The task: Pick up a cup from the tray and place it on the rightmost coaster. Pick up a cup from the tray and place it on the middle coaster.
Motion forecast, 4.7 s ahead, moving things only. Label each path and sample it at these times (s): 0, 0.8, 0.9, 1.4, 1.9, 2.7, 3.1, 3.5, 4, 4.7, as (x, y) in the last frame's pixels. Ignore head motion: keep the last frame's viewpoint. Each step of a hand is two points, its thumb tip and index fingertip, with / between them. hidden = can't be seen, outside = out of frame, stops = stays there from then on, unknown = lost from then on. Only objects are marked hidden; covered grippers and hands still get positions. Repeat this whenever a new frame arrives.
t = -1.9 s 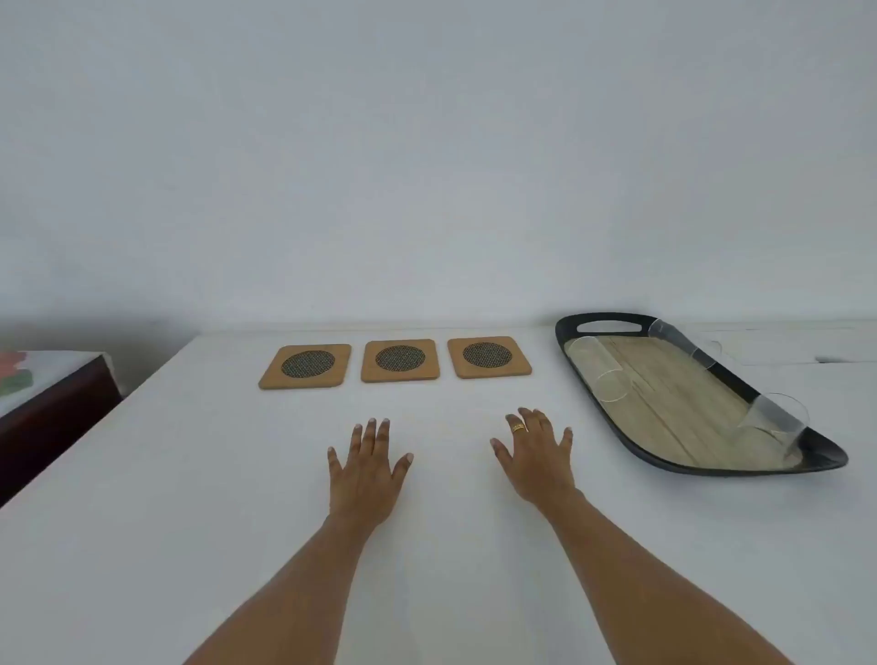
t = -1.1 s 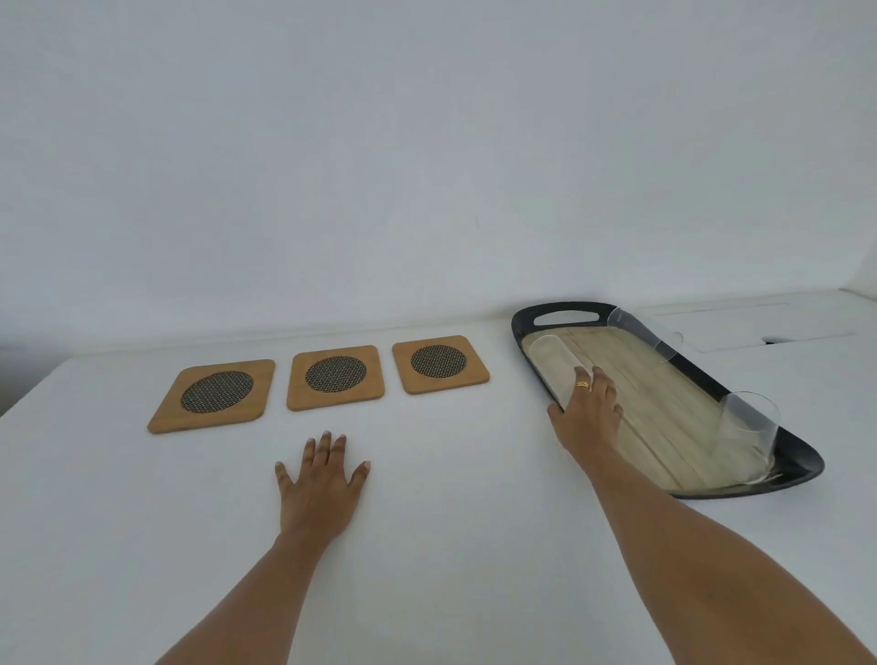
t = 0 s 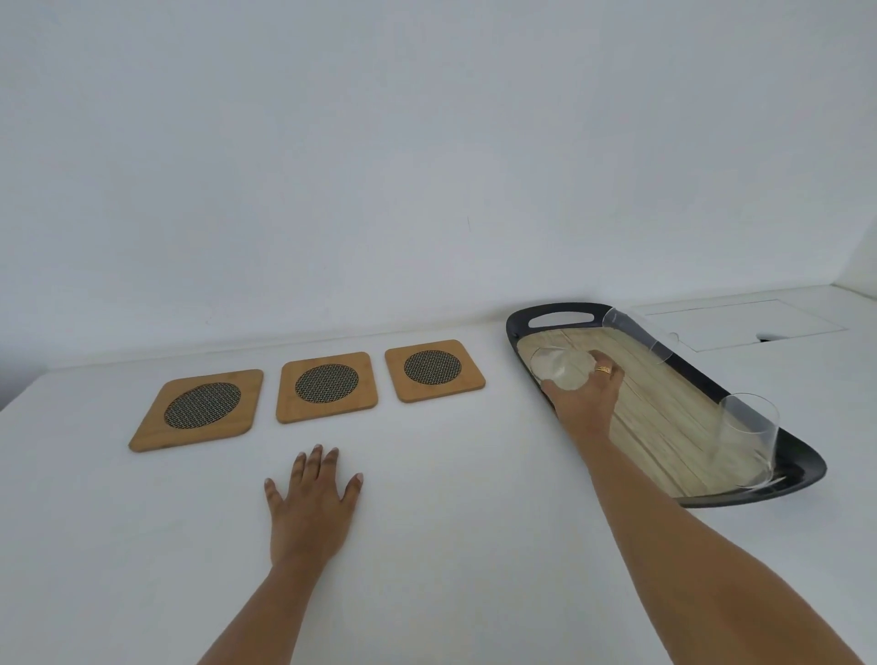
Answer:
clear drinking glass: (563, 367) (514, 371) (507, 373) (505, 371) (462, 355) (434, 336) stops
right hand: (544, 385)/(586, 355) (559, 337)/(523, 342) (542, 340)/(509, 354) (522, 343)/(491, 354) (448, 360)/(484, 356) (422, 329)/(437, 296) (423, 330)/(439, 304) (420, 329)/(437, 301) (414, 326)/(441, 293) (416, 446)/(432, 420)

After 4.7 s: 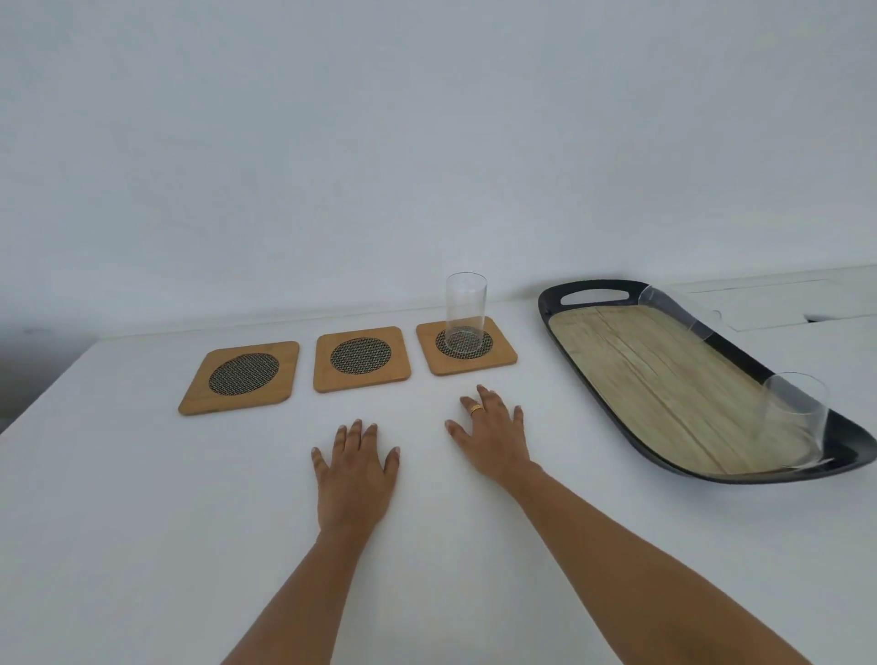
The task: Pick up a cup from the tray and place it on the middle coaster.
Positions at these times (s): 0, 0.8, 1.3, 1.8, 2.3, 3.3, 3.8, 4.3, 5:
clear drinking glass: (792, 420) (792, 420) (792, 420) (779, 418) (739, 419) (639, 363) (566, 395) (473, 356) (378, 367)
left hand: (392, 445)/(369, 418) (522, 463)/(505, 428) (522, 464)/(507, 426) (523, 464)/(507, 426) (523, 464)/(507, 425) (508, 467)/(494, 431) (436, 478)/(422, 443) (366, 492)/(350, 457) (331, 486)/(311, 457)
right hand: (450, 418)/(465, 393) (685, 416)/(718, 390) (734, 410)/(769, 403) (769, 400)/(797, 399) (715, 409)/(772, 416) (642, 344)/(664, 343) (547, 361)/(578, 350) (507, 337)/(498, 365) (368, 359)/(356, 370)

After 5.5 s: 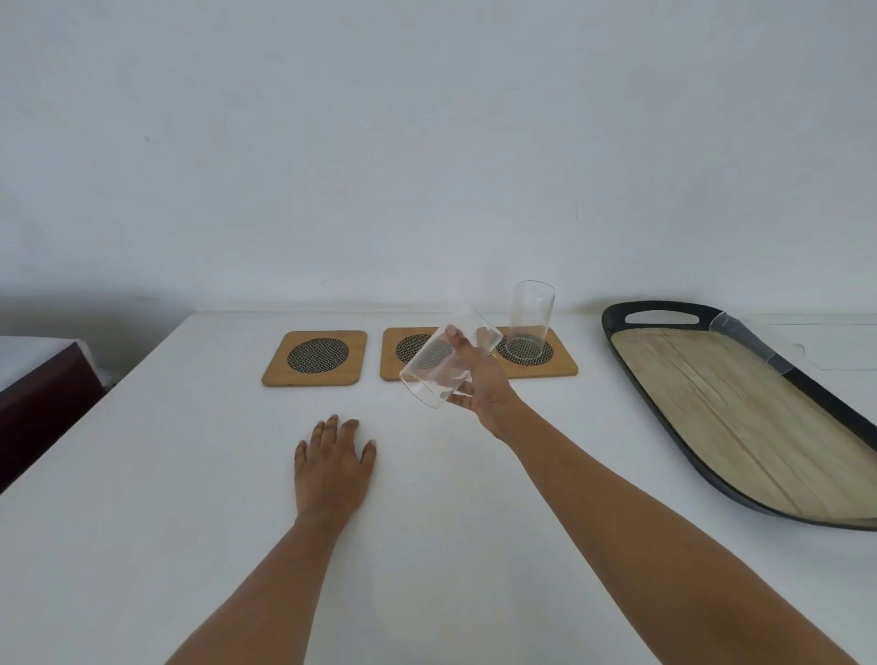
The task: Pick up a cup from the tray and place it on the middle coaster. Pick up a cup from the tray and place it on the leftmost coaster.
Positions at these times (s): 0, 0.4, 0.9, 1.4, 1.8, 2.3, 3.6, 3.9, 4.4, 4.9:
clear drinking glass: (449, 358) (441, 350) (421, 326) stops
left hand: (367, 439)/(350, 418) (360, 427)/(342, 404) (361, 427)/(343, 401) (360, 428)/(342, 402) (361, 427)/(343, 403) (361, 428)/(342, 403) (360, 429)/(341, 406) (360, 433)/(340, 408) (478, 437)/(461, 409) (573, 414)/(556, 385)
right hand: (443, 330)/(440, 344) (418, 352)/(451, 310) (407, 324)/(435, 282) (412, 313)/(424, 282) (412, 312)/(424, 280) (410, 311)/(418, 274) (404, 415)/(412, 388) (413, 437)/(421, 407) (531, 428)/(547, 399) (681, 372)/(710, 350)

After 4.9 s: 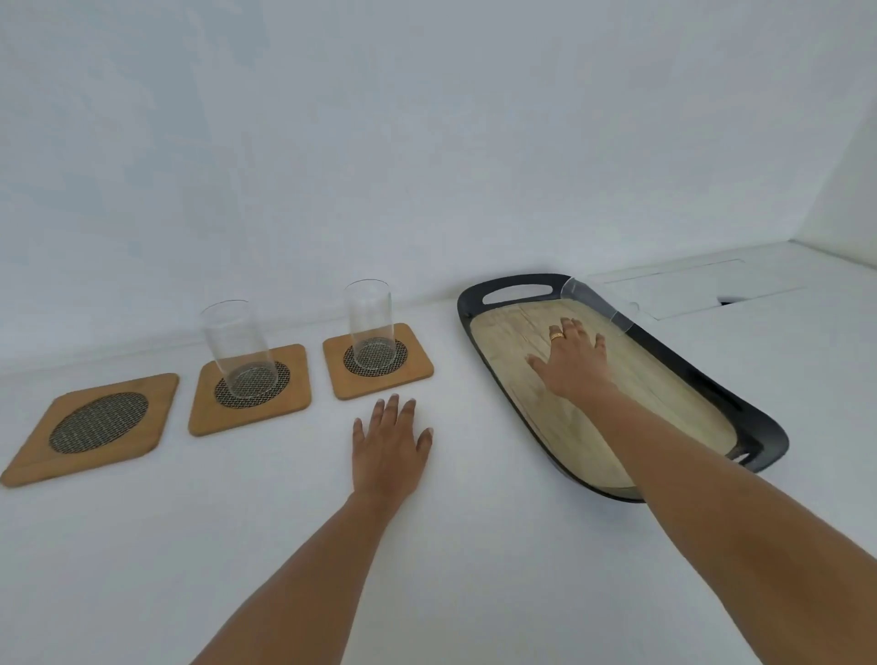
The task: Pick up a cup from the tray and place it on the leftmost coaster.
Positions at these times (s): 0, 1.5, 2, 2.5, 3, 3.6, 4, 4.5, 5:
clear drinking glass: (600, 303) (578, 311) (565, 318) (568, 331) (578, 348) (605, 352) (582, 360) (507, 377) (361, 428)
left hand: (426, 424)/(408, 393) (425, 422)/(409, 393) (426, 423)/(410, 394) (425, 426)/(409, 397) (418, 443)/(405, 410) (397, 477)/(386, 438) (356, 500)/(343, 460) (286, 541)/(272, 497) (239, 573)/(230, 524)
right hand: (531, 353)/(556, 323) (573, 326)/(607, 301) (565, 351)/(587, 313) (535, 348)/(564, 317) (550, 378)/(593, 345) (589, 364)/(643, 355) (585, 333)/(617, 350) (542, 337)/(512, 360) (336, 392)/(326, 415)

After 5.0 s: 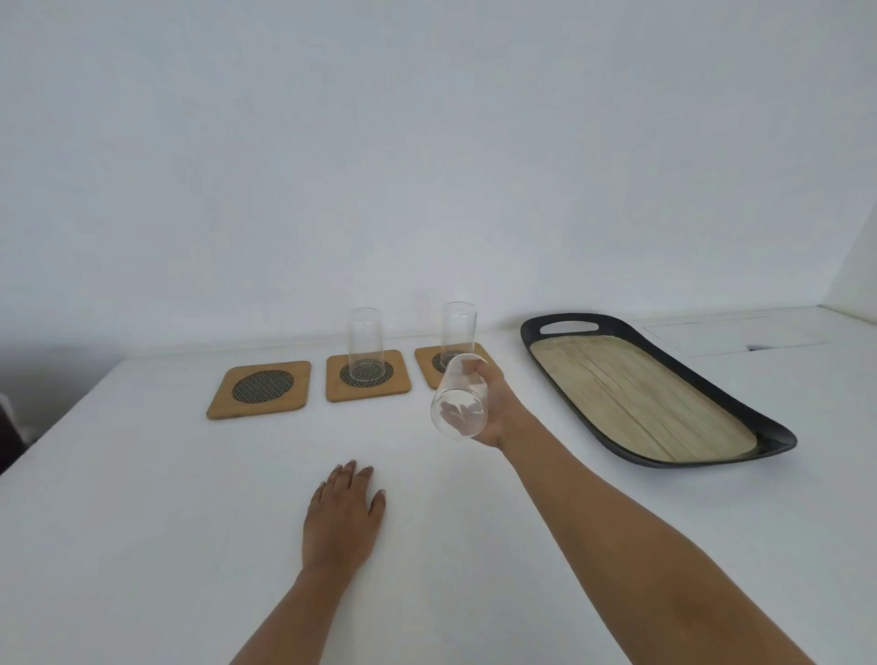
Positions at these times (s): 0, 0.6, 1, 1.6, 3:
clear drinking glass: (462, 396) (352, 397) (290, 391) (252, 347) (245, 356)
left hand: (377, 483)/(367, 454) (278, 487)/(265, 462) (230, 476)/(215, 456) (223, 467)/(207, 449) (222, 466)/(204, 449)
right hand: (455, 362)/(446, 377) (340, 377)/(337, 390) (277, 389)/(296, 374) (234, 341)/(251, 307) (224, 343)/(237, 311)

